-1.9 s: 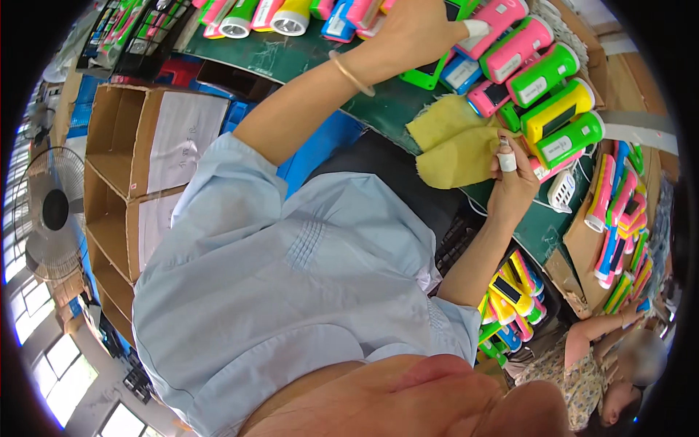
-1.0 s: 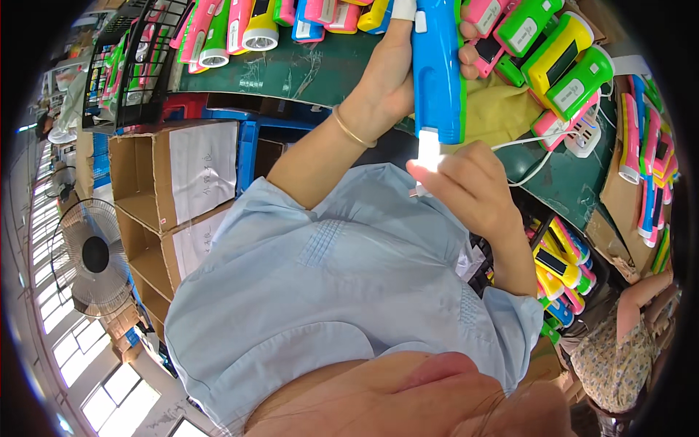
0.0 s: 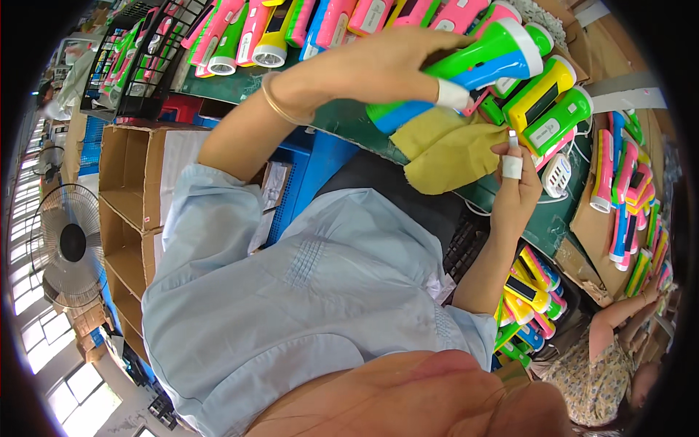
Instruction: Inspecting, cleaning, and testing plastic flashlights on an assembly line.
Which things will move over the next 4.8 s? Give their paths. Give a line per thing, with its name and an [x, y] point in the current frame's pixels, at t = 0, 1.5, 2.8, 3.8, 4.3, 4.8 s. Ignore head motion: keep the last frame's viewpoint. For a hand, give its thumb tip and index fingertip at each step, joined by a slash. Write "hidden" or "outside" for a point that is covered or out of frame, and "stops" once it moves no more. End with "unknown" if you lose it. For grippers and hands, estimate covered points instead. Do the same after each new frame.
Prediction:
blue and green flashlight: [459, 76] [505, 70] [453, 110] [432, 166] [425, 164] [439, 173]
white charging cable: [513, 142] [524, 94] [508, 170] [505, 174] [506, 171] [512, 186]
left hand: [467, 106]/[467, 48] [488, 101]/[508, 41] [452, 32]/[480, 59] [426, 219]/[415, 182] [410, 211]/[416, 214] [425, 221]/[424, 199]
right hand: [510, 149]/[495, 150] [525, 99]/[515, 104] [443, 125]/[443, 117] [440, 131]/[464, 126] [477, 125]/[470, 111] [458, 144]/[481, 132]

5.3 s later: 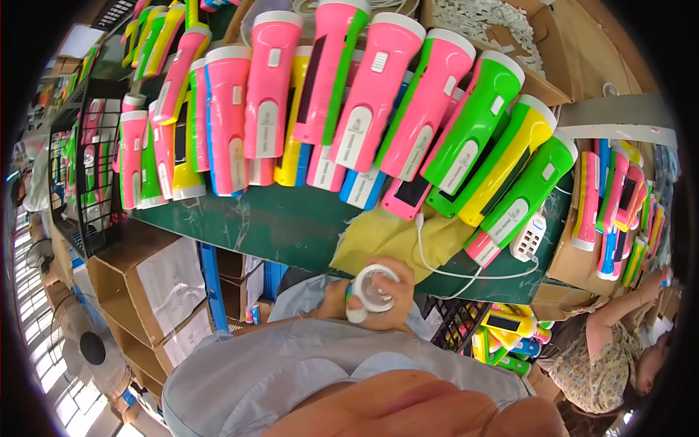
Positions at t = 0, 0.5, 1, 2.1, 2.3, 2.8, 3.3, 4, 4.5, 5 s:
blue and green flashlight: [369, 291] [397, 294] [486, 322] [475, 325] [466, 317] [467, 294] [469, 276] hidden hidden hidden
brown cardboard sheet: [501, 416] [501, 416] [487, 431] [589, 389] [637, 323] hidden hidden hidden hidden hidden
left hand: [371, 289]/[359, 273] [373, 309]/[399, 329] [476, 350]/[494, 324] [497, 308]/[497, 324] [490, 306]/[487, 313] [477, 311]/[483, 285] [483, 285]/[492, 249] outside [166, 46]/[161, 44] [131, 25]/[116, 18]
right hand: [342, 301]/[374, 279] [427, 294]/[377, 255] [521, 416]/[529, 432] [573, 425]/[589, 423] unknown

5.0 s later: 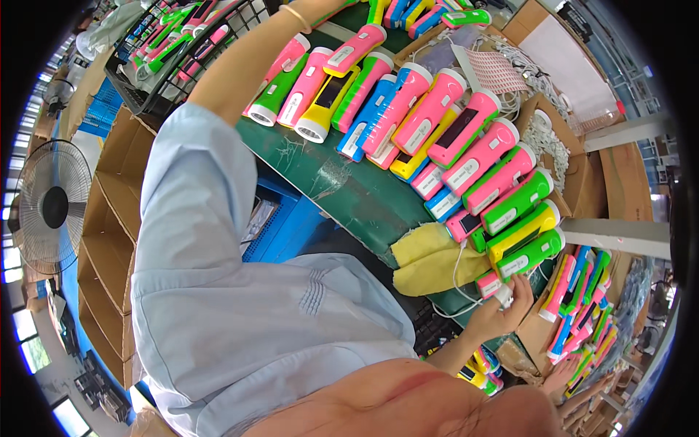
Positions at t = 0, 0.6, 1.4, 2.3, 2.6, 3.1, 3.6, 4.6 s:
white charging cable: [457, 279] [457, 279] [457, 279] [457, 279] [457, 279] [457, 279] [457, 279] [471, 293]
yellow and pink flashlight: hidden [453, 300] [406, 279] [402, 299] [399, 301] [397, 306] [404, 309] [449, 225]
black crate of flashlights: [464, 361] [464, 361] [464, 361] [410, 380] [416, 379] [414, 380] [467, 374] [467, 374]
left hand: outside [409, 246]/[437, 249] [423, 280]/[430, 268] [412, 307]/[420, 296] [408, 309]/[418, 296] [406, 315]/[414, 300] [418, 315]/[429, 302] [469, 221]/[475, 205]
right hand: [509, 282]/[515, 275] [518, 315]/[530, 284] [452, 301]/[461, 299] [402, 431]/outside [388, 431]/outside outside [438, 353]/[443, 353] [462, 248]/[471, 238]

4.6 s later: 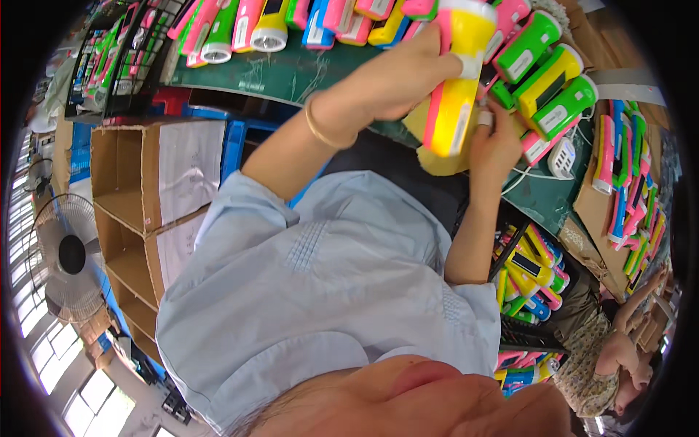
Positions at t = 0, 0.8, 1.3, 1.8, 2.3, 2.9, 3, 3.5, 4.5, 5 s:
white charging cable: [513, 168] [465, 102] [499, 145] [512, 147] [494, 119] [485, 96] [485, 96] [491, 93] [525, 92] [493, 193]
yellow and pink flashlight: [458, 79] [451, 76] [420, 52] [432, 52] [448, 80] [457, 87] [459, 89] [472, 83] [457, 58] [521, 94]
left hand: [478, 64]/[478, 51] [482, 51]/[478, 45] outside/[441, 6] [397, 2]/[459, 23] [476, 72]/[472, 62] [475, 115]/[457, 62] [477, 116]/[456, 64] [481, 113]/[460, 52] outside/[454, 4] [496, 9]/[508, 25]
right hand: [486, 117]/[492, 104] [477, 117]/[474, 98] [415, 173]/[410, 154] [416, 119]/[454, 97] [494, 121]/[478, 114] [487, 98]/[485, 112] [489, 102]/[488, 114] [490, 89]/[497, 104] [445, 95]/[480, 72] [539, 112]/[520, 92]

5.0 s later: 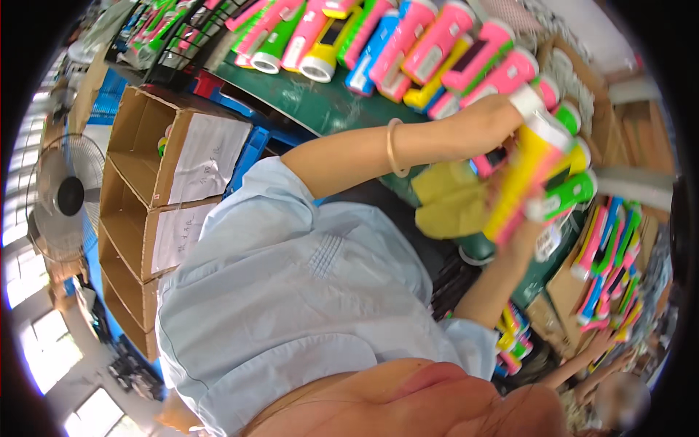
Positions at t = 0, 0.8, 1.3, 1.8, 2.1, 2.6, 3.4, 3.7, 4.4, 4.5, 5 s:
white charging cable: [475, 260] [483, 266] [483, 266] [518, 186] [524, 233] [536, 181] [535, 244] [500, 169] [505, 179] [504, 182] [518, 164]
green and pink flashlight: hidden hidden [581, 335] [480, 163] [488, 157] [505, 129] [482, 137] [485, 127] [479, 142] [474, 144] [492, 151]
left hand: [526, 101]/[534, 113] outside [450, 126]/[498, 148] [511, 138]/[514, 157] [512, 132]/[517, 146] [536, 89]/[536, 90] [469, 64]/[521, 112] [477, 63]/[513, 107] [506, 122]/[502, 131] [502, 126]/[499, 132] [508, 185]/[505, 128]
right hand: [537, 198]/[526, 175] [624, 243]/[630, 227] [616, 237]/[604, 214] [520, 187]/[517, 175] [546, 196]/[539, 176] [534, 182]/[536, 172] [449, 216]/[475, 196] [489, 170]/[492, 161] [505, 187]/[493, 182] [506, 189]/[493, 186] [524, 175]/[513, 176]

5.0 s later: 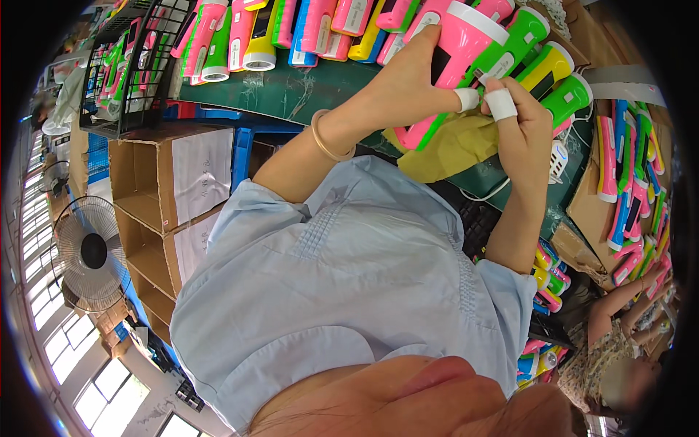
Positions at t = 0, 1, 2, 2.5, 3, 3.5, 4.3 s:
white charging cable: [487, 82] [478, 83] [490, 193] [490, 193] [490, 193] [490, 193] [523, 122]
yellow and green flashlight: hidden hidden hidden hidden [468, 66] [499, 76] [436, 87]
left hand: [477, 106]/[457, 49] [456, 102]/[443, 44] outside unknown
right hand: [490, 90]/[481, 95] [475, 83]/[469, 85] [660, 218]/[661, 181] [567, 95]/[537, 78] [508, 87]/[543, 61] [601, 103]/[596, 86] [524, 107]/[513, 91]

